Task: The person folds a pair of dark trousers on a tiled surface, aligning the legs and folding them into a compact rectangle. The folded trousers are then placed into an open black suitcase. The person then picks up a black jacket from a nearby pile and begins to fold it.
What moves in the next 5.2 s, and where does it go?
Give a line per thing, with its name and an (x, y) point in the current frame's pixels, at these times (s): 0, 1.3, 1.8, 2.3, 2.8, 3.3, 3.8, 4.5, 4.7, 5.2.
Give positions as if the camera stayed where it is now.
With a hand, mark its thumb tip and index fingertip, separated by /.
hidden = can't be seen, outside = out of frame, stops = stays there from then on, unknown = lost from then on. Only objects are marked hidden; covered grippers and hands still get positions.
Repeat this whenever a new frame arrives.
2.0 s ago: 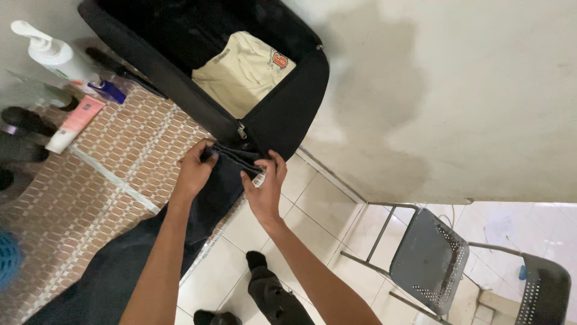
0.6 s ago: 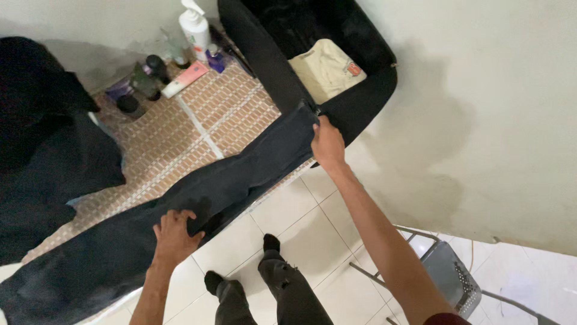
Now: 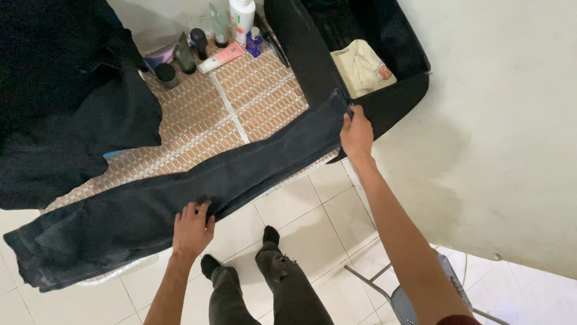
dark trousers: (185, 194) (211, 207) (156, 221) (112, 233) (138, 221) (129, 227) (130, 225) (139, 221) (136, 223) (178, 185)
left hand: (212, 219)/(208, 202) (263, 159)/(256, 141) (200, 159)/(218, 160) (88, 207)/(116, 213) (116, 225)/(108, 215) (69, 246)/(61, 238) (88, 253)/(42, 244) (168, 225)/(152, 202) (168, 224)/(152, 202) (195, 203)/(173, 180)
right hand: (346, 115)/(350, 109) (317, 147)/(325, 137) (244, 159)/(253, 147) (102, 235)/(109, 215) (155, 232)/(146, 220) (161, 239)/(159, 213) (168, 236)/(167, 210) (222, 187)/(229, 184) (222, 193)/(232, 187) (250, 149)/(254, 136)

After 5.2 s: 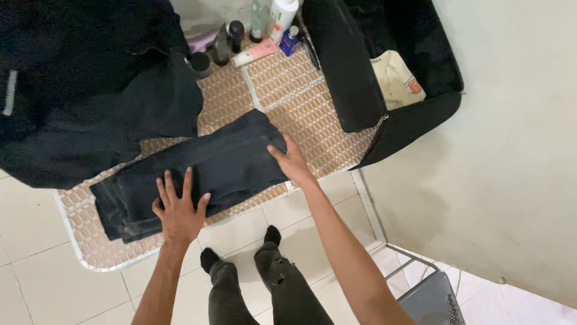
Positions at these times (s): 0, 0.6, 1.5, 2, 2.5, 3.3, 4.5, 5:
dark trousers: (194, 176) (221, 165) (218, 162) (225, 164) (222, 165) (225, 166) (227, 161) (223, 165)
left hand: (208, 196)/(188, 171) (261, 169)/(250, 146) (293, 124)/(290, 116) (300, 125)/(288, 132) (301, 120)/(290, 128) (303, 127)/(290, 125) (314, 122)/(300, 117) (304, 129)/(294, 123)
right hand: (268, 147)/(273, 134) (293, 146)/(315, 130) (308, 169)/(302, 170) (315, 162)/(308, 164) (310, 163)/(306, 167) (315, 165)/(312, 169) (314, 166)/(313, 175) (315, 164)/(316, 177)

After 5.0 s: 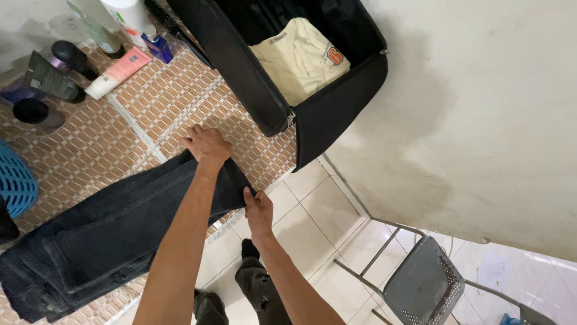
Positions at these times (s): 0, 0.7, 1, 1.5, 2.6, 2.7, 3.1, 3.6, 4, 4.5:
dark trousers: (124, 230) (121, 235) (123, 231) (129, 229) (122, 229) (118, 230) (76, 254) (76, 257) (86, 253) (75, 263)
left hand: (226, 147)/(213, 143) (104, 228)/(93, 214) (109, 255)/(85, 234) (120, 251)/(95, 230) (173, 201)/(144, 183) (170, 201)/(144, 184) (83, 246)/(83, 232) (32, 294)/(41, 272) (47, 285)/(47, 267) (60, 282)/(48, 260)
right hand: (246, 189)/(251, 204) (185, 205)/(186, 175) (189, 199)/(189, 168) (191, 198)/(193, 168) (220, 183)/(229, 166) (217, 183)/(225, 164) (150, 226)/(158, 204) (69, 296)/(59, 272) (65, 312)/(65, 273) (112, 282)/(93, 270)

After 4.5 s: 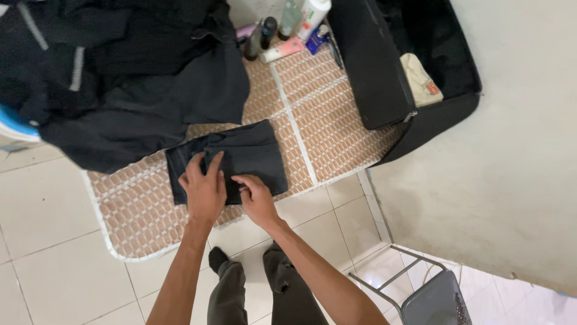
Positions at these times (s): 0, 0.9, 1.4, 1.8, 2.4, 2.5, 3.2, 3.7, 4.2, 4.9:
dark trousers: (230, 164) (225, 164) (240, 161) (242, 161) (236, 168) (237, 166) (243, 162) (245, 162) (239, 165) (241, 171)
left hand: (220, 173)/(219, 154) (242, 176)/(231, 150) (263, 162)/(262, 144) (286, 145)/(286, 140) (275, 140)/(270, 135) (278, 134)/(273, 130) (281, 141)/(287, 140) (251, 167)/(246, 148) (244, 182)/(230, 158) (206, 196)/(183, 189)
right hand: (244, 189)/(234, 176) (263, 174)/(270, 153) (277, 174)/(289, 160) (282, 175)/(296, 159) (281, 179)/(289, 161) (282, 179)/(287, 161) (285, 175)/(292, 156) (283, 176)/(289, 151) (270, 173)/(279, 149) (272, 175)/(279, 156)

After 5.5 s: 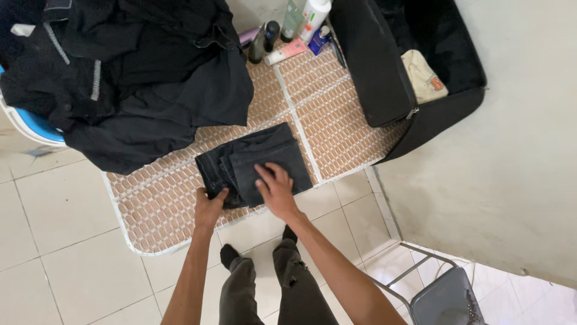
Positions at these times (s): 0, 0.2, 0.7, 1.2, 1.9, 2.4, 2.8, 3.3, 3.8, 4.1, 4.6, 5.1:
dark trousers: (254, 166) (252, 165) (260, 168) (345, 140) (463, 94) (500, 53) (521, 24) (504, 10) (464, 12) (442, 15) (433, 22) (433, 24)
left hand: (227, 189)/(210, 191) (228, 189)/(208, 191) (225, 193)/(220, 189) (290, 161)/(284, 159) (371, 103)/(365, 103) (400, 77)/(398, 75) (426, 61)/(417, 50) (432, 57)/(411, 37) (405, 57)/(390, 39) (391, 61)/(377, 41) (387, 69)/(375, 36) (393, 69)/(398, 46)
right hand: (263, 185)/(263, 163) (287, 169)/(303, 150) (291, 175)/(300, 159) (357, 157)/(370, 137) (446, 128)/(471, 110) (481, 92)/(507, 76) (492, 69)/(518, 51) (476, 50)/(492, 32) (444, 50)/(457, 34) (428, 50)/(438, 34) (420, 53)/(431, 38) (410, 62)/(411, 39)

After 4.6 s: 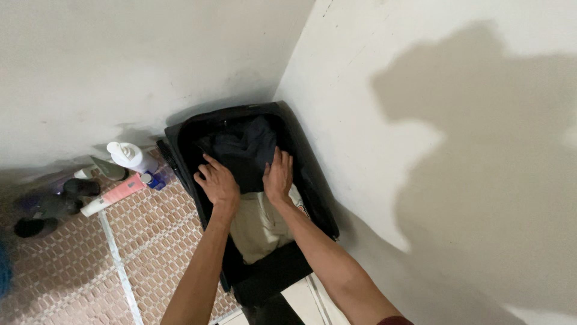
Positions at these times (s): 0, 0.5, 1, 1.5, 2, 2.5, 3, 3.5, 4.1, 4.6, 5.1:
left hand: (234, 184)/(204, 154) (242, 183)/(243, 156) (240, 181)/(229, 154) (239, 176)/(228, 143) (241, 179)/(229, 144) (241, 179)/(229, 144) (210, 183)/(199, 153) (109, 243)/(61, 205) outside outside outside
right hand: (268, 164)/(277, 146) (255, 177)/(249, 153) (254, 174)/(253, 146) (252, 174)/(249, 141) (254, 174)/(248, 142) (257, 176)/(252, 144) (240, 186)/(237, 154) (146, 244)/(153, 194) outside outside outside

